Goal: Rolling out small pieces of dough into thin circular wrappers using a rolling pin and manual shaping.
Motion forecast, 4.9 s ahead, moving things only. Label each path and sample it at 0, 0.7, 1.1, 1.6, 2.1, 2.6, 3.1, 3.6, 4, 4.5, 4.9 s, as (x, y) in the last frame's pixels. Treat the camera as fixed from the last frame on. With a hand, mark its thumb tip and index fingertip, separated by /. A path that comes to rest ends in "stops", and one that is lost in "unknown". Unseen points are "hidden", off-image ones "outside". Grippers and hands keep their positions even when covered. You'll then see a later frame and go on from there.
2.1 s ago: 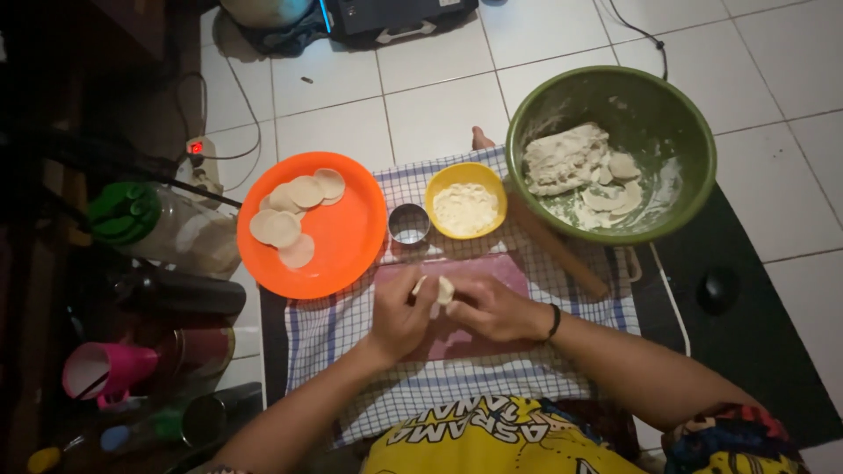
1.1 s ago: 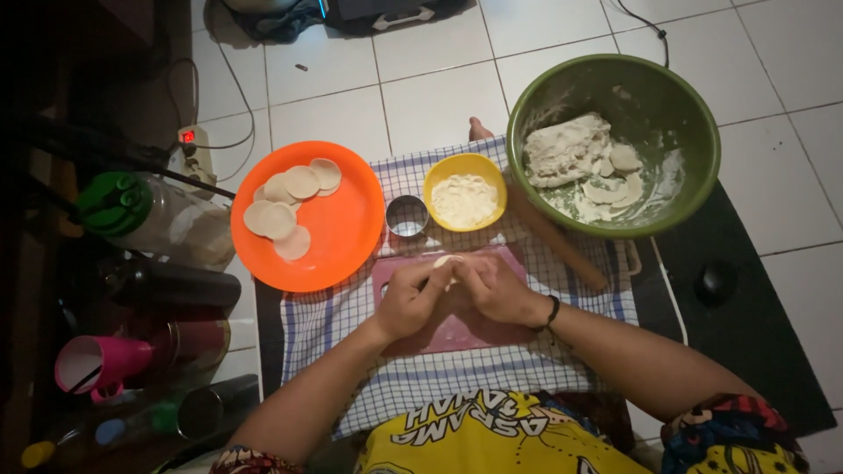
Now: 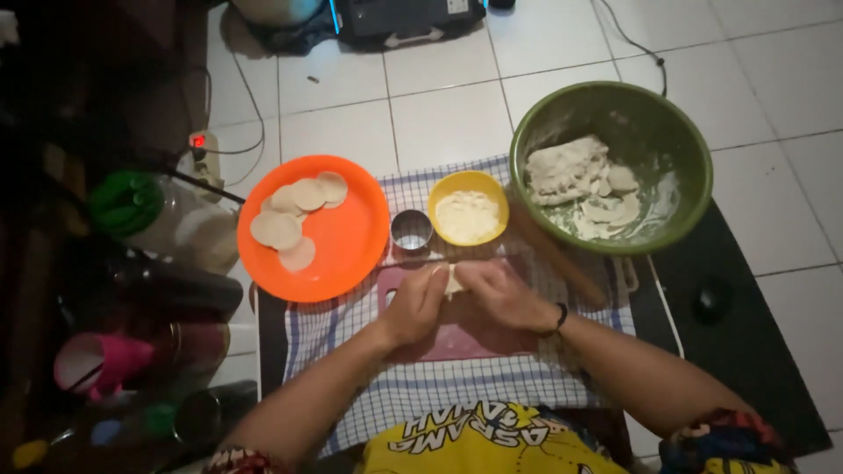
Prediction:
left hand: (444, 270)/(450, 294) (453, 273)/(443, 302) (444, 270)/(446, 298) (458, 282)/(447, 303) (461, 288)/(450, 304) (455, 289)/(442, 312) (444, 273)/(440, 307) (448, 270)/(448, 295) (456, 278)/(459, 280) (458, 285)/(452, 290) (461, 282)/(458, 285)
right hand: (465, 276)/(454, 289) (464, 267)/(477, 302) (451, 275)/(471, 300) (461, 267)/(463, 303) (460, 269)/(462, 307) (467, 269)/(461, 306) (456, 274)/(468, 307) (441, 293)/(467, 309) (447, 296)/(453, 304) (442, 303)/(462, 312) (443, 299)/(460, 306)

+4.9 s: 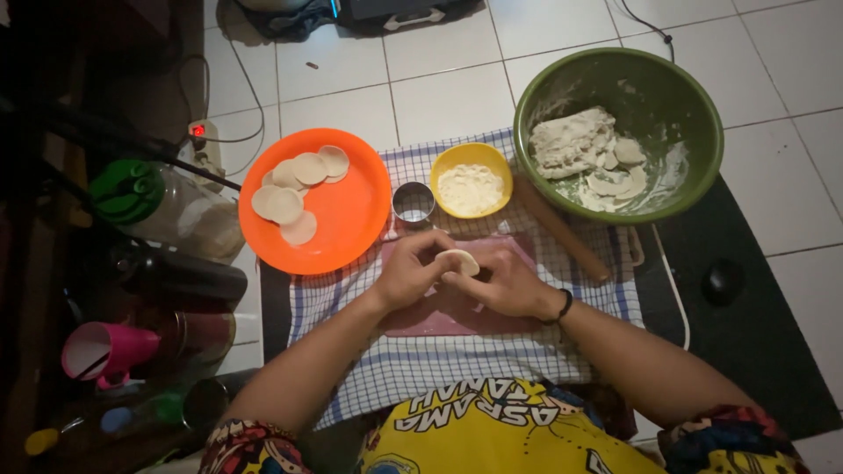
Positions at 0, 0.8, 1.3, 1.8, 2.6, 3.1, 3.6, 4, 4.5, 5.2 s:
left hand: (461, 260)/(458, 263) (453, 245)/(455, 245) (456, 248)/(460, 248) (454, 243)/(458, 238) (458, 253)/(459, 250) (461, 256)/(460, 254) (448, 255)/(444, 258) (453, 257)/(456, 251) (451, 263)/(450, 261) (450, 259)/(447, 253)
right hand: (443, 275)/(461, 283) (445, 264)/(461, 276) (447, 267)/(463, 277) (442, 259)/(455, 277) (497, 216)/(510, 223) (526, 180)/(532, 182) (441, 273)/(460, 280) (446, 277)/(460, 287) stops

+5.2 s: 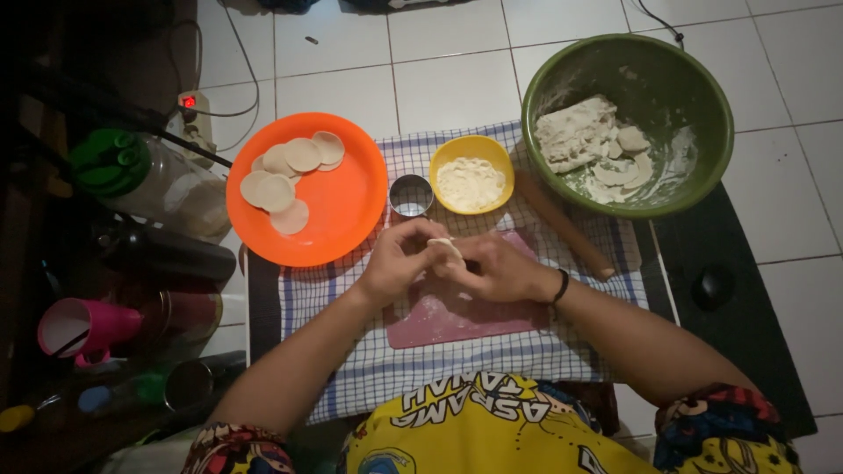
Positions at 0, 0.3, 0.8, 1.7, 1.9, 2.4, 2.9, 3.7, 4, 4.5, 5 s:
left hand: (450, 250)/(446, 244) (442, 243)/(437, 242) (450, 249)/(447, 244) (450, 236)/(454, 227) (448, 236)/(451, 232) (447, 234)/(450, 229) (454, 241)/(451, 225) (451, 239)/(450, 230) (443, 234)/(441, 218) (449, 239)/(447, 230) (456, 255)/(456, 228)
right hand: (443, 271)/(458, 277) (440, 268)/(457, 277) (445, 267)/(463, 281) (454, 242)/(465, 265) (455, 245)/(467, 265) (453, 232)/(459, 249) (460, 228)/(474, 255) (455, 238)/(472, 261) (440, 255)/(463, 265) (443, 261)/(464, 271) (450, 267)/(472, 276)

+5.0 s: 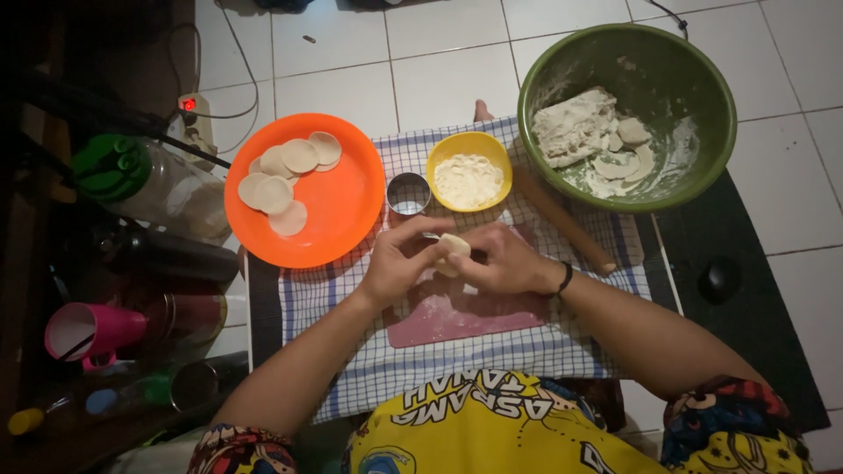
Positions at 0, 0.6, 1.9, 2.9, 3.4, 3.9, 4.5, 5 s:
small piece of white dough: (452, 252) (449, 255) (449, 242) (453, 229) (444, 236) (443, 234) (440, 236) (447, 246)
left hand: (455, 251)/(454, 224) (451, 244)/(447, 238) (453, 249)/(446, 216) (463, 250)/(453, 223) (456, 239)/(455, 253) (448, 239)/(447, 263) (443, 236)/(448, 217) (444, 235)/(447, 233)
right hand: (448, 263)/(471, 272) (445, 260)/(464, 274) (442, 263)/(462, 267) (446, 239)/(450, 252) (446, 239)/(439, 248) (449, 242)/(460, 264) (446, 240)/(456, 266) (439, 263)/(461, 269)

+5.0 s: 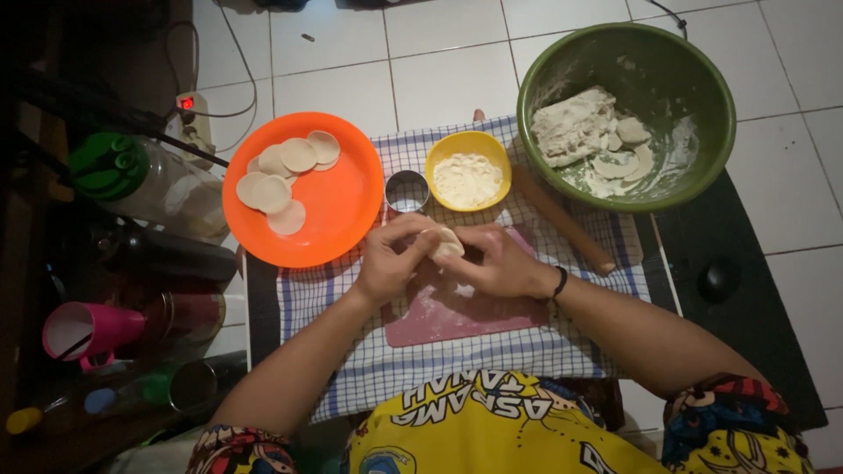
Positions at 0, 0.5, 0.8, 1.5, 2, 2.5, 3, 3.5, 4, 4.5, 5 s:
small piece of white dough: (445, 245) (447, 248) (445, 250) (445, 243) (446, 238) (454, 244) (454, 247) (459, 254) (453, 253) (451, 250) (445, 254)
left hand: (442, 234)/(445, 232) (456, 257)/(454, 234) (450, 249)/(447, 247) (445, 235)/(444, 225) (437, 233)/(443, 223) (440, 234)/(444, 240) (449, 244)/(455, 223) (457, 253)/(463, 229) (450, 261)/(456, 247) (456, 264)/(460, 236) (458, 265)/(463, 245)
right hand: (437, 262)/(459, 268) (442, 266)/(466, 274) (439, 274)/(460, 277) (436, 269)/(456, 277) (441, 253)/(452, 269) (454, 257)/(467, 271) (457, 259)/(467, 275) (448, 274)/(451, 272) (434, 279)/(441, 270) (452, 262)/(454, 269) (448, 269)/(441, 269)

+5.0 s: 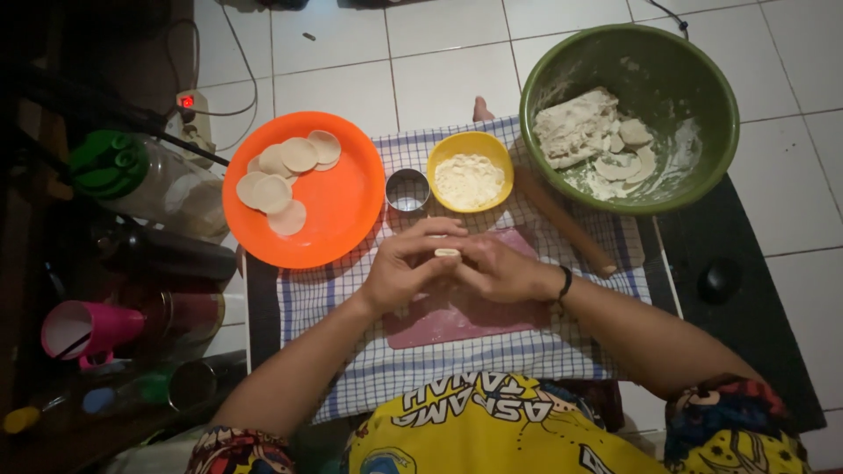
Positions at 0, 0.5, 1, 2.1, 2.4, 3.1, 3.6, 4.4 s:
left hand: (459, 265)/(465, 245) (455, 253)/(460, 236) (437, 233)/(447, 220) (458, 252)/(449, 216) (411, 219)/(444, 214) (446, 245)/(455, 238) (443, 243)/(453, 238) (431, 225)/(455, 236)
right hand: (449, 269)/(442, 269) (441, 269)/(466, 281) (446, 279)/(456, 277) (443, 279)/(441, 271) (451, 261)/(448, 265) (446, 265)/(457, 275) (444, 269)/(460, 277) (444, 260)/(467, 271)

